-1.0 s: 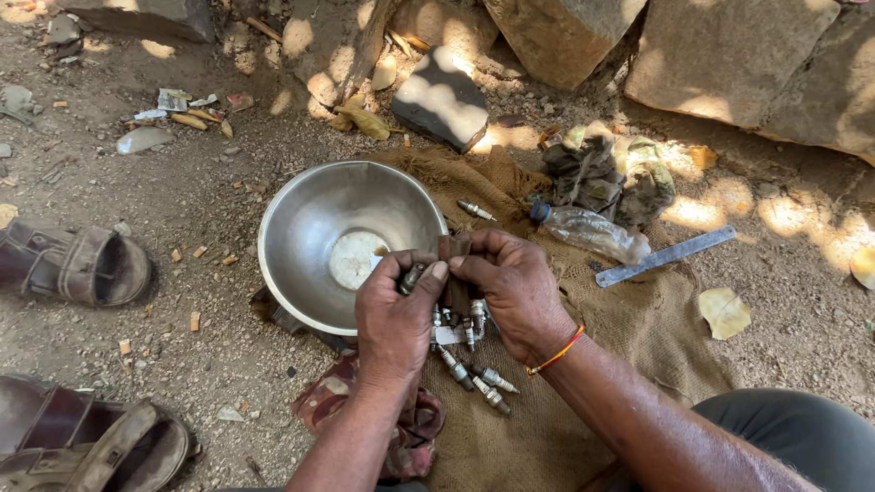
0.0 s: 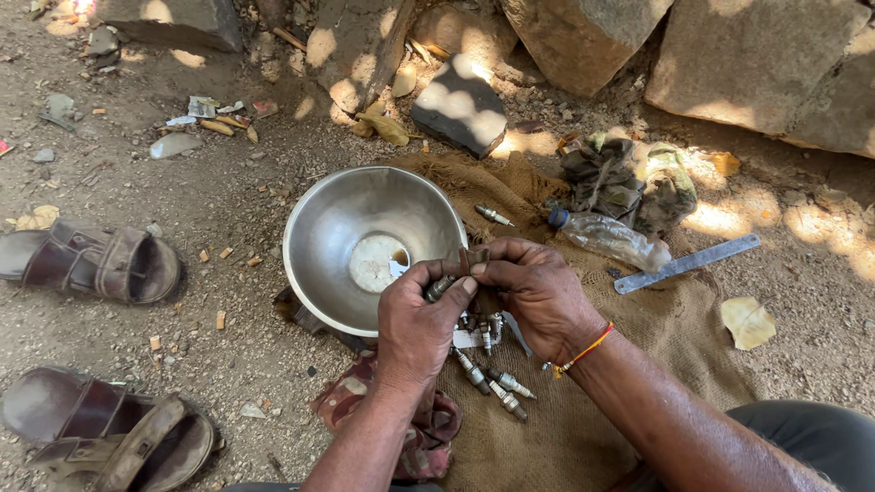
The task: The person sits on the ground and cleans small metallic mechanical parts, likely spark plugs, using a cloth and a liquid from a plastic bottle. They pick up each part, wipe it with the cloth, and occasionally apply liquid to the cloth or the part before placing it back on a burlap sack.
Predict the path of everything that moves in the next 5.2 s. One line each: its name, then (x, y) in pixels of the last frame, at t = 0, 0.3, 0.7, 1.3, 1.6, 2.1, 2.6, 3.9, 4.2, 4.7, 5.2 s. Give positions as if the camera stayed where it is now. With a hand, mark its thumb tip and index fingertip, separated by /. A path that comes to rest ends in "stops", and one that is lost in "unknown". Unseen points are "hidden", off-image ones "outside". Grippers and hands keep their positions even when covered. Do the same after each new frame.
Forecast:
brown sandpaper piece: (474, 269) (468, 272) (467, 265) (470, 270) (468, 265) (476, 265) (480, 269) (490, 259) (487, 259) (466, 265) (457, 268)
dirty metal spark plug: (439, 287) (429, 284) (423, 281) (414, 277) (407, 271) (417, 267) (429, 276) (418, 275) hidden hidden hidden
left hand: (471, 282)/(464, 271) (459, 273)/(455, 271) (421, 270)/(428, 271) (457, 272)/(440, 268) (431, 273)/(425, 263) (442, 270)/(426, 233) (444, 284)/(458, 261) (462, 270)/(442, 274) (462, 270)/(454, 277) (455, 272)/(455, 275) (451, 274)/(456, 273)
right hand: (478, 267)/(480, 263) (478, 263)/(467, 254) (505, 247)/(505, 232) (490, 259)/(485, 237) (503, 245)/(501, 223) (508, 251)/(506, 242) (514, 252)/(500, 244) (523, 230)/(515, 221) (512, 237)/(520, 217) (498, 254)/(489, 247) (478, 267)/(465, 253)

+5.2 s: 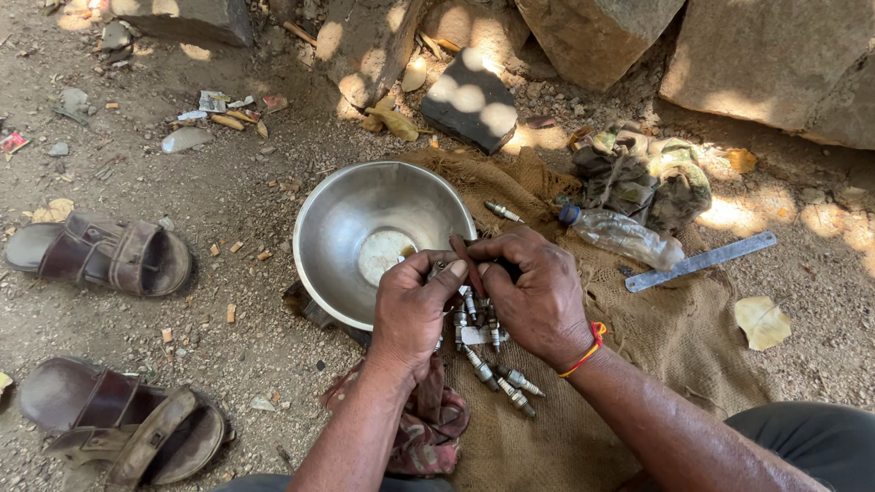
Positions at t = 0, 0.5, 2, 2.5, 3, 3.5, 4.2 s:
brown sandpaper piece: (468, 264) (463, 260) (466, 262) (463, 270) (467, 274) (476, 288) (471, 269)
left hand: (462, 269)/(466, 268) (461, 265)/(458, 263) (461, 271)/(451, 252) (454, 266)/(453, 253) (463, 273)/(461, 252) (461, 263)/(463, 263) (452, 256)/(445, 253)
right hand: (490, 263)/(476, 249) (472, 278)/(468, 253) (482, 273)/(484, 267) (470, 271)/(474, 274) (476, 272)/(484, 248) (476, 264)/(472, 242) (488, 260)/(492, 244)

